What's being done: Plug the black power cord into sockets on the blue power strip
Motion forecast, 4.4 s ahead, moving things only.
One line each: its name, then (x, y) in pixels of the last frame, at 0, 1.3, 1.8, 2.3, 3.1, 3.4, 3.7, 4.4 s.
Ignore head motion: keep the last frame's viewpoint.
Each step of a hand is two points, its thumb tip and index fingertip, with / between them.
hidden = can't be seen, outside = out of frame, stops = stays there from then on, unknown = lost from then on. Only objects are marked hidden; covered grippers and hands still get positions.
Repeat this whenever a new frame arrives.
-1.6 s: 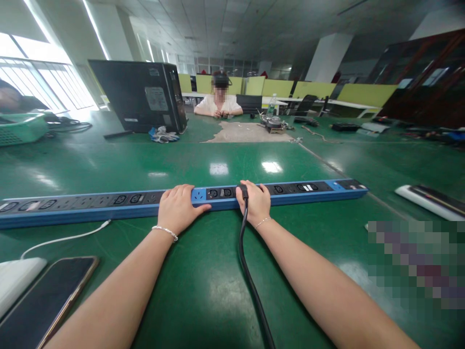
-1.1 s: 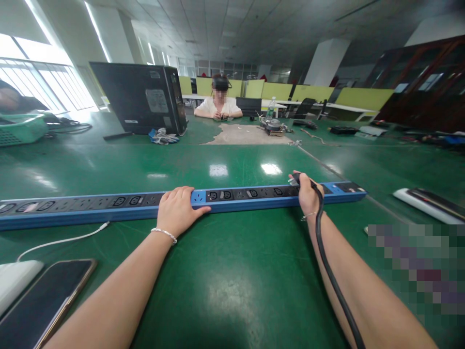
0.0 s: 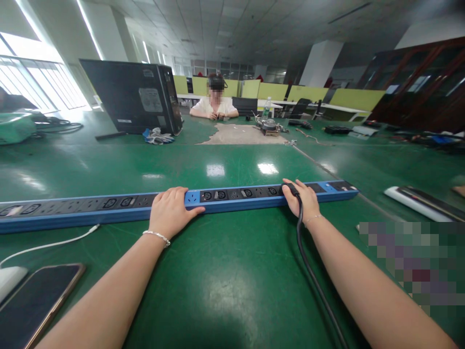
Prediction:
black power cord: (302, 250) (344, 250) (343, 252) (342, 254) (358, 256) (358, 255) (356, 254) (353, 255)
right hand: (283, 187)/(281, 181) (323, 181)/(321, 178) unknown

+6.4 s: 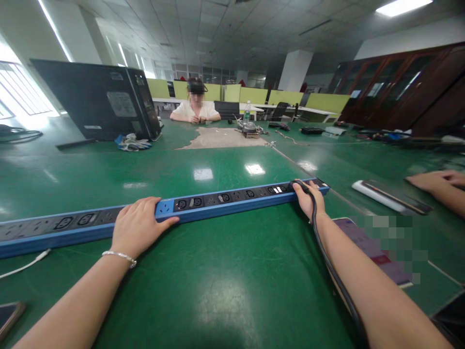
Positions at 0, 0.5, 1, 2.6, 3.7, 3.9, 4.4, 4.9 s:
black power cord: (323, 250) (319, 250) (339, 247) hidden (323, 250) (322, 249) (320, 252) (322, 247)
right hand: (295, 185)/(296, 180) (294, 184)/(293, 182) (319, 179)/(318, 180) unknown

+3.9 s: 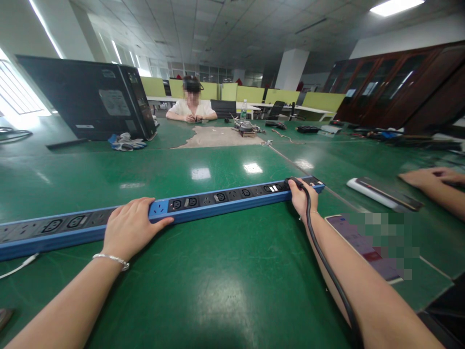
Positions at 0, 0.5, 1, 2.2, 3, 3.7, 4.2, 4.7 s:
black power cord: (317, 247) (315, 250) (317, 245) (279, 249) (277, 258) (255, 251) (235, 257) (223, 263)
right hand: (291, 181)/(292, 179) (291, 184)/(292, 181) (297, 179)/(296, 179) (261, 187)/(260, 180) (259, 191)/(257, 184) (231, 190)/(229, 183) (211, 192)/(212, 186) (204, 195)/(207, 188)

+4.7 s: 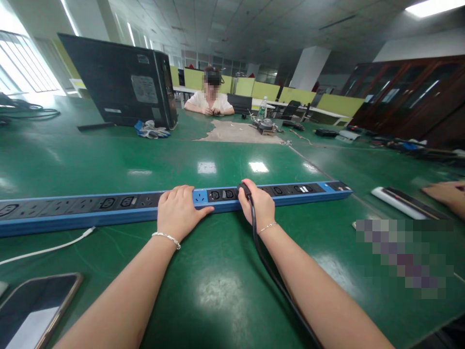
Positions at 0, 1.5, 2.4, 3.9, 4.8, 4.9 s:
black power cord: (260, 254) (254, 249) (249, 247) (169, 246) (189, 252) (189, 252)
left hand: (211, 206)/(195, 189) (211, 206)/(196, 187) (249, 194)/(246, 187) (197, 193)/(191, 184) (203, 200)/(199, 188) (204, 201)/(200, 188)
right hand: (242, 189)/(242, 182) (243, 197)/(242, 185) (250, 197)/(244, 186) (252, 202)/(242, 189) stops

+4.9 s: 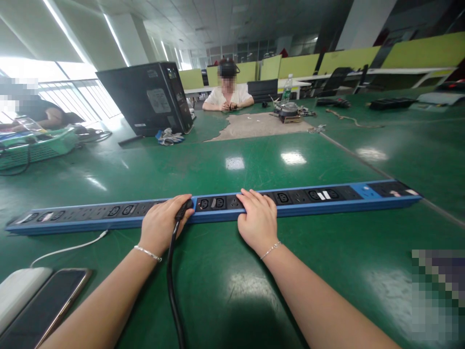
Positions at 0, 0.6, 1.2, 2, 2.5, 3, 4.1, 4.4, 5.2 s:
black power cord: (170, 264) (172, 263) (101, 271) (118, 283) (121, 288) (110, 283) (167, 279) (171, 278) (171, 278)
left hand: (191, 211)/(190, 197) (191, 210)/(192, 198) (131, 201)/(132, 191) (143, 213)/(144, 200) (143, 212)/(145, 201) (126, 206)/(125, 196) (191, 207)/(193, 197) stops

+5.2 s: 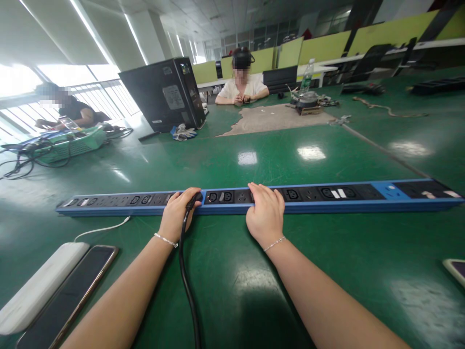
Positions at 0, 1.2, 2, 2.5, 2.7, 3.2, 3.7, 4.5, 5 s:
black power cord: (182, 262) (222, 256) (233, 259) (235, 260) (235, 258) (241, 260) (242, 261) (352, 283) (354, 285)
left hand: (200, 201)/(200, 192) (244, 194)/(244, 184) (245, 199)/(248, 188) (235, 203)/(234, 186) (235, 202)/(235, 190) (239, 203)/(235, 190) (240, 203)/(235, 190) (250, 211)/(236, 190) (251, 212)/(235, 190)
right hand: (255, 206)/(247, 186) (265, 202)/(257, 183) (258, 203)/(248, 183) (243, 207)/(235, 189) (238, 204)/(233, 190) (244, 201)/(233, 191) (239, 199)/(236, 190) (322, 178)/(313, 177) (310, 185)/(305, 179)

